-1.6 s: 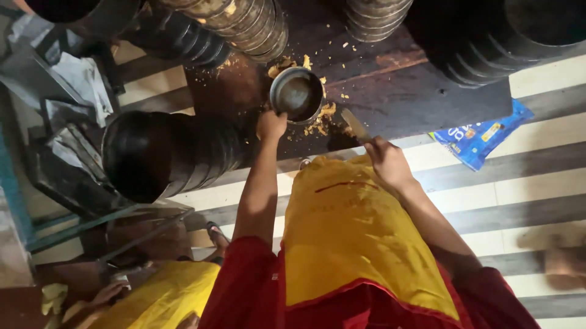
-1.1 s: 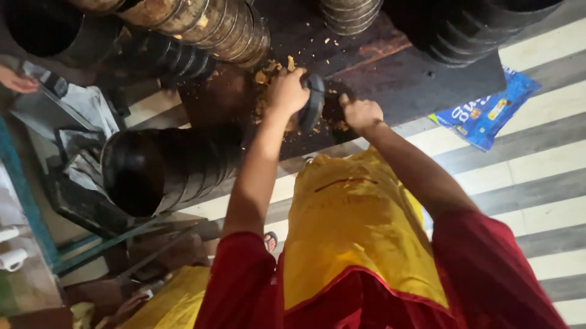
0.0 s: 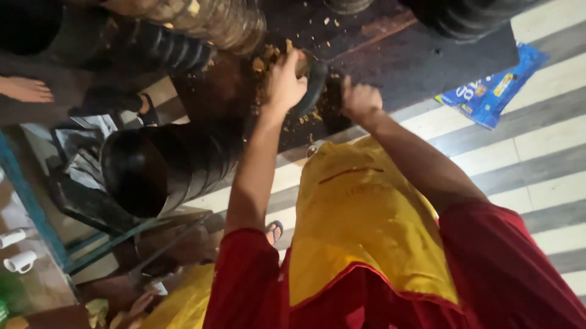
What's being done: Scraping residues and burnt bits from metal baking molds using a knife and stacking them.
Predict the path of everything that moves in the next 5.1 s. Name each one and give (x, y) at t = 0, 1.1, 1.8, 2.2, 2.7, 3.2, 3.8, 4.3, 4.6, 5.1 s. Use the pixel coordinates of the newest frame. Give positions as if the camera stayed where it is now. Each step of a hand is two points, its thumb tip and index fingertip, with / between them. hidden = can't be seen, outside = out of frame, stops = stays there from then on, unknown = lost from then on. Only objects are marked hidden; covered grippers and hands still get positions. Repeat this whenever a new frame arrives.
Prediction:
long flat metal knife: (337, 89) (312, 103) (312, 106) (312, 96) (309, 113) (306, 116) (297, 104) (304, 113) (308, 116) (314, 123)
round metal baking mold: (304, 86) (279, 128) (281, 130) (275, 131) (268, 130) (266, 132) (256, 134) (253, 129) (251, 134) (254, 136)
left hand: (301, 78)/(301, 54) (275, 128)/(244, 90) (269, 133)/(241, 106) (261, 134)/(230, 113) (245, 138)/(212, 127) (243, 145)/(213, 138) (237, 151)/(212, 145) (235, 159)/(207, 145) (234, 162)/(210, 153) (231, 164)/(204, 154)
right hand: (344, 108)/(347, 84) (336, 105)/(323, 95) (330, 112)/(321, 102) (335, 107)/(320, 104) (319, 118)/(324, 109) (323, 122)/(326, 114) (323, 121)/(319, 112) (326, 128)/(325, 120) (333, 132)/(328, 118) (332, 136)/(332, 128)

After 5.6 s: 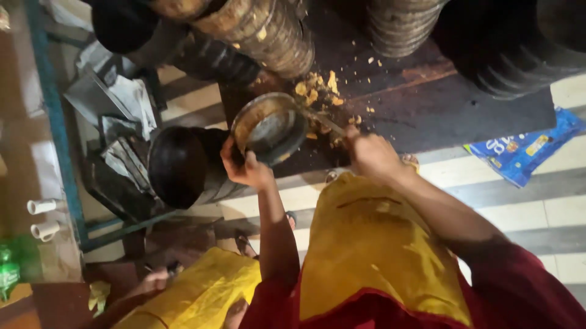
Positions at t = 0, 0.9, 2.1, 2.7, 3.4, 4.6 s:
long flat metal knife: (334, 128) (353, 117) (360, 122) (348, 147) (342, 136) (368, 83)
round metal baking mold: (269, 129) (299, 130) (324, 117) (331, 111) (320, 105) (291, 76)
left hand: (251, 156)/(230, 140) (285, 150)/(287, 143) (328, 115)/(316, 97) (327, 112)/(330, 88) (311, 110)/(295, 94) (267, 84)/(254, 76)
right hand: (356, 145)/(352, 130) (359, 137)/(365, 133) (370, 134)/(374, 130) (359, 158)/(359, 154) (347, 134)/(343, 129) (369, 86)/(367, 96)

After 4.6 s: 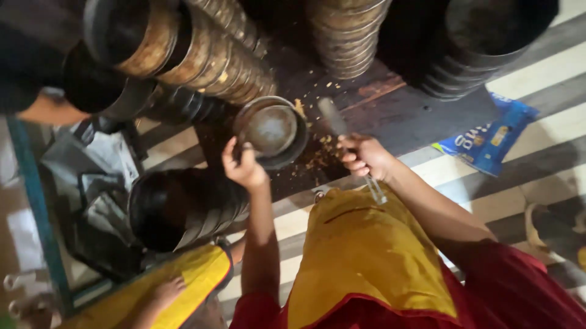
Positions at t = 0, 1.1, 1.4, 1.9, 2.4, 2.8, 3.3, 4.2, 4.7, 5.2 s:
long flat metal knife: (342, 133) (386, 128) (376, 139) (370, 133) (345, 136) (346, 121) (328, 120) (334, 129) (338, 135) (342, 118)
round metal baking mold: (271, 133) outside stops
round metal baking mold: (131, 32) (131, 32) (131, 32) (186, 102) (315, 122) (311, 123) (310, 130) (301, 121) (319, 130) (313, 120)
right hand: (344, 136)/(344, 145) (385, 143)/(384, 146) (377, 151)/(378, 149) (374, 148)/(379, 150) (358, 139)/(360, 131) (347, 144)/(354, 126) (334, 137)/(334, 125) (332, 130)/(333, 125) (346, 133)/(345, 120) (347, 122)/(347, 125)

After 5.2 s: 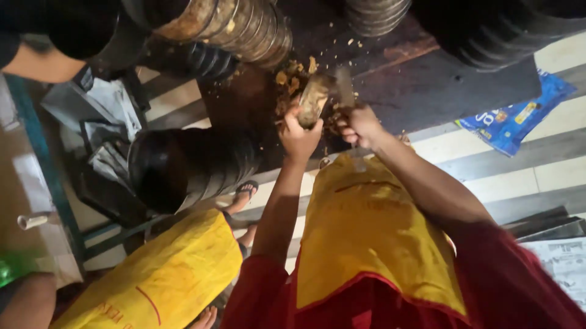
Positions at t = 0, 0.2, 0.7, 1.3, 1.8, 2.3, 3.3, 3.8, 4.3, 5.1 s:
long flat metal knife: (347, 101) (328, 96) (320, 105) (346, 102) (363, 79) (367, 102) (334, 115) (393, 78) (398, 74) (398, 74)
round metal baking mold: (315, 101) (289, 104) (290, 124) (282, 129) (283, 124) (307, 109) (290, 73) outside outside outside
tall stack of brownish metal molds: (377, 16) (377, 16) (377, 16) (377, 16) (377, 16) (377, 16) (377, 16) (377, 16) (377, 16) outside
left hand: (309, 115)/(289, 107) (292, 115)/(268, 100) (285, 126)/(267, 106) (257, 136)/(239, 128) (268, 136)/(250, 126) (304, 120)/(289, 102) (257, 84)/(258, 78) outside unknown
right hand: (353, 105)/(352, 109) (333, 117)/(330, 107) (348, 117)/(343, 109) (347, 124)/(352, 121) (358, 122)/(357, 113) (373, 116)/(377, 123) (337, 126)/(336, 134) (389, 85)/(393, 78) outside outside

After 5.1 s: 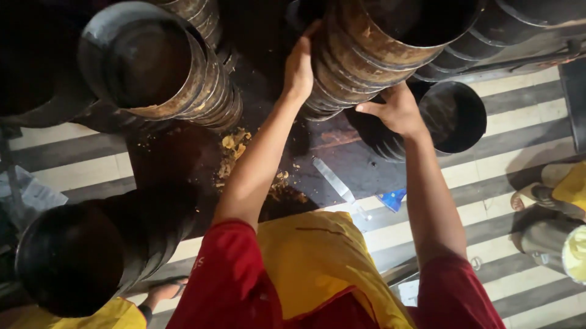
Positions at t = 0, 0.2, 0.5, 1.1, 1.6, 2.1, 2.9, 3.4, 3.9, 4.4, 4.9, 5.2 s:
round metal baking mold: (417, 18) (417, 21) (418, 27) (432, 31) (449, 33) (473, 32) (504, 27) (510, 29) (464, 11) outside outside outside
tall stack of brownish metal molds: (362, 64) (357, 67) (357, 68) (358, 68) (362, 70) (370, 71) (387, 71) (388, 73) (372, 56) (360, 63) (364, 63) (365, 65)
left hand: (302, 39)/(314, 22) (303, 44)/(317, 28) (290, 49)/(303, 31) (289, 56)/(299, 41) (285, 59)/(299, 47) (284, 63)/(300, 54) (290, 71)/(300, 62) (288, 81)/(299, 75) (293, 38)/(303, 22) (301, 36)/(314, 19) (316, 27)/(327, 6) (324, 19)/outside
right hand: (359, 110)/(380, 61) (356, 110)/(372, 70) (348, 112)/(359, 73) (336, 120)/(343, 87) (331, 117)/(337, 90) (326, 119)/(329, 95) (325, 122)/(327, 104) (321, 126)/(323, 110) (354, 116)/(380, 70) (354, 101)/(381, 61) (373, 87)/(408, 40) (392, 84)/(439, 27)

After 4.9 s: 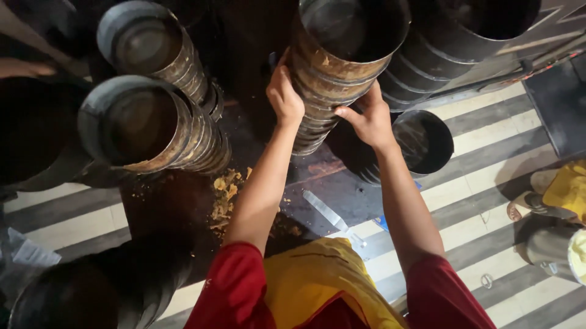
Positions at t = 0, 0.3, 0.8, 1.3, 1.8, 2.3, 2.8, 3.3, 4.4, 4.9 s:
round metal baking mold: (353, 26) (353, 28) (352, 23) (350, 31) (415, 20) (379, 7) outside hidden hidden hidden
tall stack of brownish metal molds: (328, 91) (335, 94) (339, 94) (324, 88) (324, 82) (310, 67) (297, 39) (295, 41) (295, 41) (293, 29)
left hand: (281, 67)/(289, 50) (285, 61)/(285, 38) (287, 41)/(284, 15) (273, 42)/(274, 24) (281, 118)/(281, 122) (276, 115)/(277, 114) (267, 99)/(266, 100) (266, 108)/(267, 108) (247, 90)/(251, 96) (258, 50)/(261, 53)
right hand: (337, 111)/(360, 69) (349, 107)/(380, 57) (358, 92)/(400, 41) (372, 89)/(398, 53) (330, 132)/(312, 132) (319, 117)/(304, 117) (315, 95)/(300, 100) (307, 114)/(305, 117) (308, 117)/(307, 117) (318, 64)/(314, 64)

